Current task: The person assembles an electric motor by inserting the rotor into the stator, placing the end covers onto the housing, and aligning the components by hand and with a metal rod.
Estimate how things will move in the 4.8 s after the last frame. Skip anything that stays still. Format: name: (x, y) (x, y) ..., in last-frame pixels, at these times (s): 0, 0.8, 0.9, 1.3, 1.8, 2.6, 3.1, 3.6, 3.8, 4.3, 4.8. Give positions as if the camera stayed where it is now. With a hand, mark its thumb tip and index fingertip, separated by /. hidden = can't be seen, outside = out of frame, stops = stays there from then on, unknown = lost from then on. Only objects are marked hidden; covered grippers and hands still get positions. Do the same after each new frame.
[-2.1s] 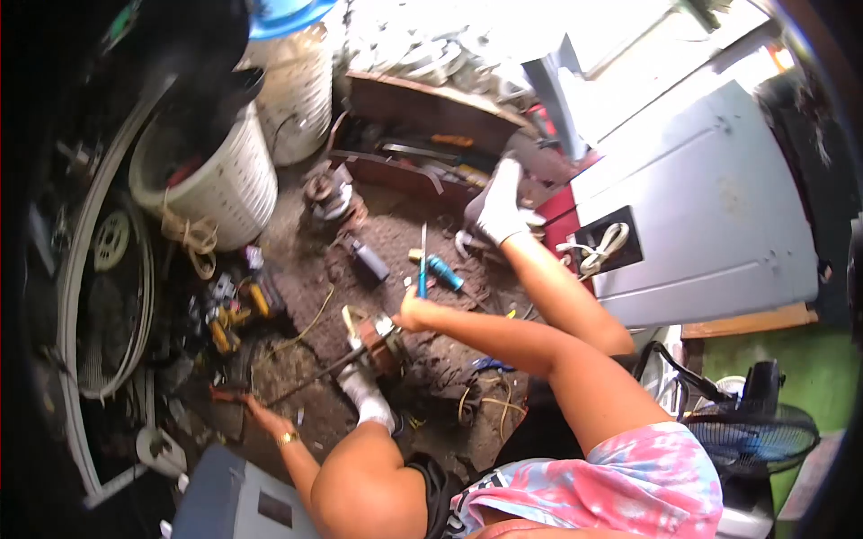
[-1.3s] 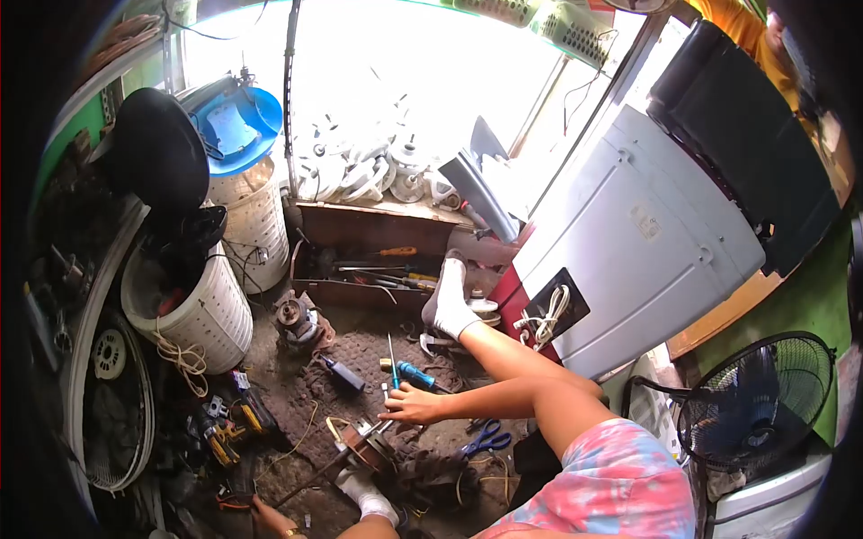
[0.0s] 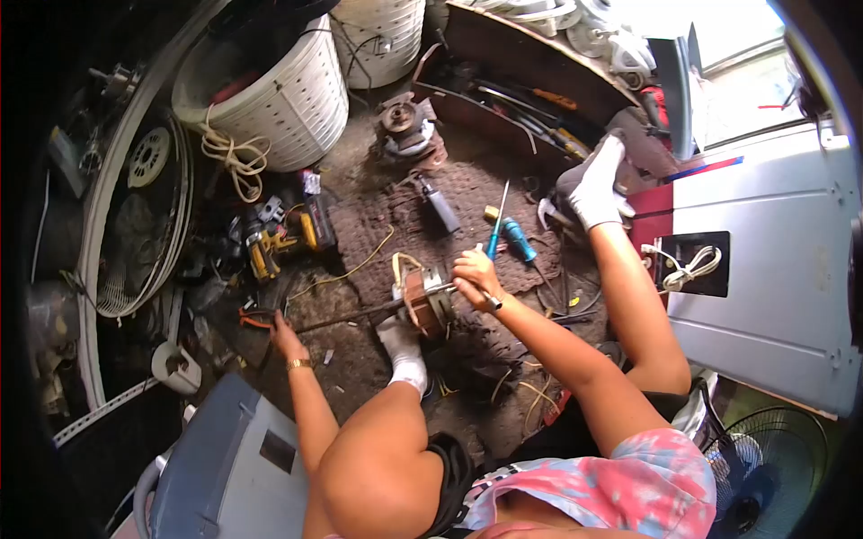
small T-shaped socket wrench: (479, 288) (480, 286) (480, 288) (481, 285) (483, 283) (477, 276) (498, 283) (535, 303) stops
left hand: (272, 312)/(278, 314) (268, 303)/(269, 303) (267, 311)/(272, 307) (265, 313)/(268, 308) (263, 302)/(271, 308) (265, 311)/(269, 320) (272, 305)/(283, 309) (372, 260)/(373, 264) (421, 267)/(412, 269) (379, 294)/(376, 301) (256, 293)/(254, 294)
right hand: (454, 288)/(460, 280) (456, 276)/(459, 273) (456, 274)/(458, 273) (460, 271)/(465, 278) (460, 267)/(464, 276) (463, 268)/(468, 274) (487, 279)/(493, 274) (465, 275)/(459, 297) (448, 273)/(434, 294) (428, 329)/(430, 265) (430, 333)/(428, 275)

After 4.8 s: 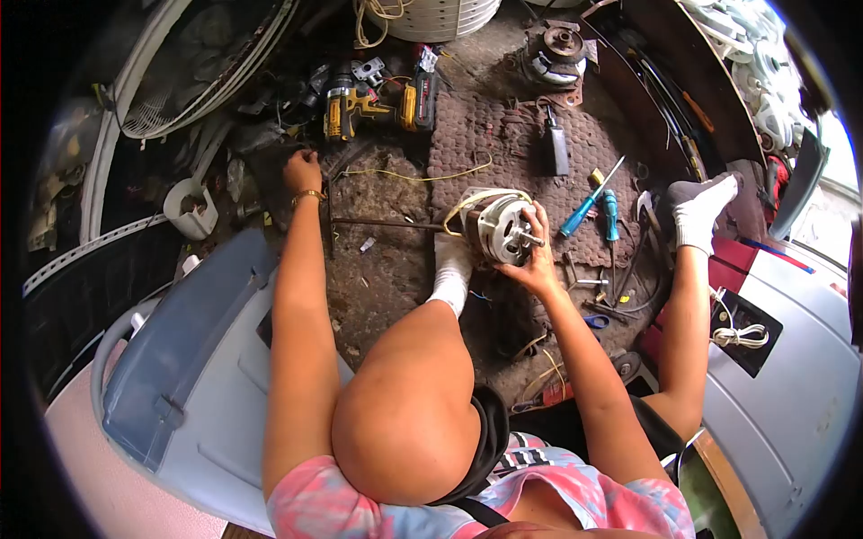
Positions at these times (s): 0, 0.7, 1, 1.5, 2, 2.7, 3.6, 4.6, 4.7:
electric motor with cream wires: (499, 228) (492, 228) (508, 234) (516, 239) (514, 237) (509, 233) (495, 233) stops
left hand: (315, 152)/(312, 152) (319, 160)/(314, 152) (316, 162)/(314, 161) (470, 231)/(470, 225) (471, 225)/(471, 222) (477, 244)/(476, 208) (474, 232)/(469, 204) (463, 222)/(464, 213) (462, 222)/(463, 214)
right hand: (497, 266)/(526, 208) (485, 231)/(509, 190) (508, 262)/(533, 224) (516, 265)/(544, 234) (513, 260)/(541, 231) (517, 241)/(538, 222) (489, 195)/(504, 186) stops

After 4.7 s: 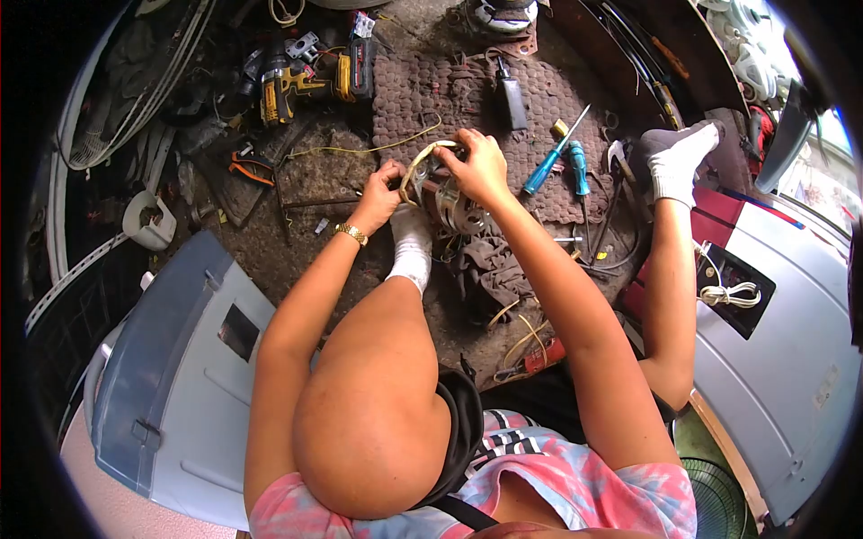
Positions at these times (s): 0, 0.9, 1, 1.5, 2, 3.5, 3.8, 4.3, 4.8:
left hand: (413, 190)/(413, 181) (416, 198)/(418, 181) (435, 202)/(421, 178) (397, 175)/(413, 171) (399, 174)/(411, 182) (394, 179)/(394, 177) (390, 178)/(392, 182) (395, 175)/(403, 174) (432, 203)/(414, 180)
right hand: (437, 152)/(455, 144) (432, 153)/(446, 137) (427, 152)/(436, 137) (418, 170)/(413, 161) (398, 186)/(407, 169) (400, 167)/(418, 160) (400, 165)/(417, 158) (408, 186)/(409, 174) (447, 182)/(447, 164)

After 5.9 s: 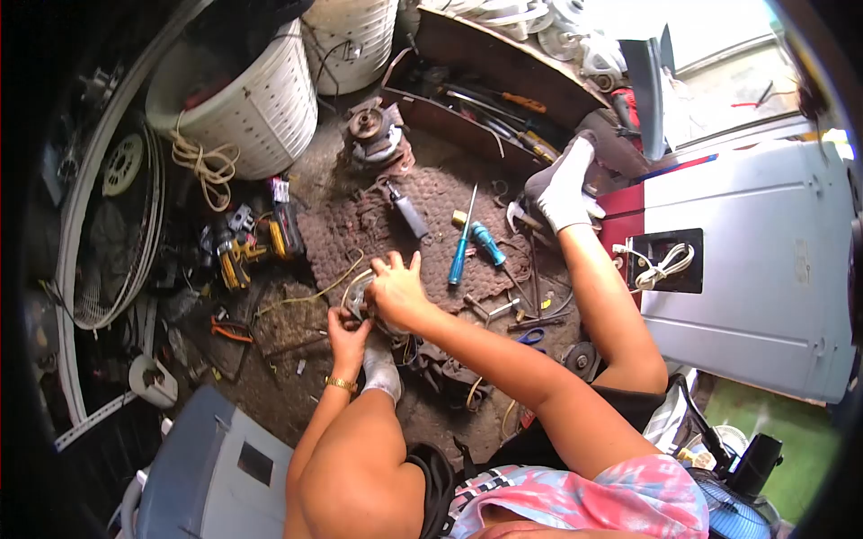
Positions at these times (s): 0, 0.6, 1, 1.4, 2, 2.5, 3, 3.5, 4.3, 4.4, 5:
electric motor with cream wires: (372, 302) (371, 298) (373, 296) (372, 298) (373, 301) (370, 302) (371, 300) (391, 301) stops
small T-shaped socket wrench: (500, 311) (500, 311) (500, 311) (500, 311) (500, 311) (490, 311) (480, 311) (472, 311) (367, 326) (356, 332) (358, 327)
left hand: (370, 320)/(349, 314) (370, 320)/(349, 315) (371, 320)/(350, 315) (372, 321)/(350, 315) (372, 319)/(349, 315) (372, 319)/(350, 315) (371, 317)/(349, 313) (371, 312)/(349, 308) (363, 306)/(348, 300) stops
right hand: (375, 302)/(373, 295) (376, 314)/(372, 303) (376, 310)/(373, 302) (372, 310)/(371, 299) (380, 318)/(378, 306) (381, 321)/(371, 310) (378, 327)/(374, 311) (480, 315)/(489, 300) (402, 313)/(402, 303) (395, 322)/(392, 315) (384, 298)/(389, 304)

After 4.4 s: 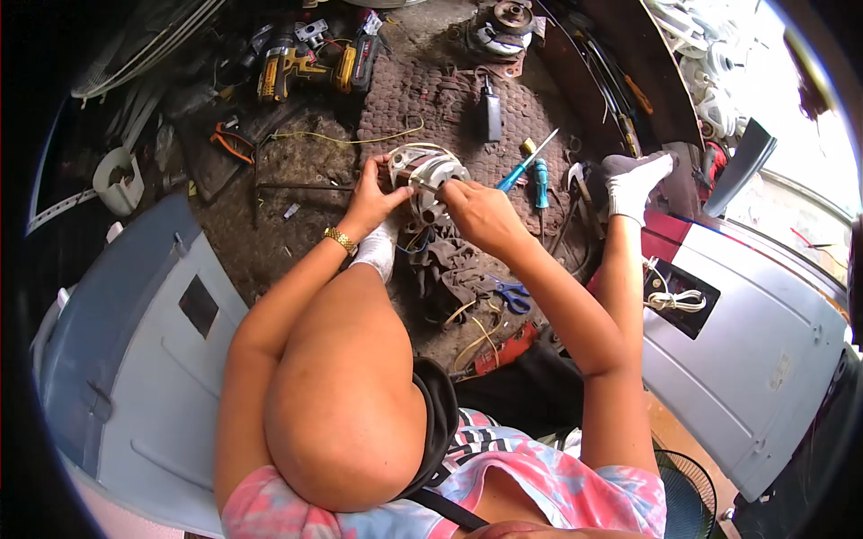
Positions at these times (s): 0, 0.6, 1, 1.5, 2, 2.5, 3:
electric motor with cream wires: (427, 183) (427, 183) (429, 184) (428, 184) (430, 185) (426, 186) (451, 201)
small T-shaped socket wrench: (444, 191) (438, 187) (434, 184) (429, 186) (431, 186) (433, 182) (508, 238)
left hand: (409, 189)/(391, 160) (410, 187)/(391, 157) (410, 185)/(393, 158) (412, 185)/(394, 156) (410, 186)/(393, 157) (411, 185)/(393, 156) (435, 225)/(434, 193)
right hand: (449, 205)/(449, 197) (445, 176)/(442, 185) (462, 207)/(457, 177) (452, 201)/(464, 192) (453, 194)/(467, 186) (439, 192)/(445, 175) (509, 228)/(494, 234)

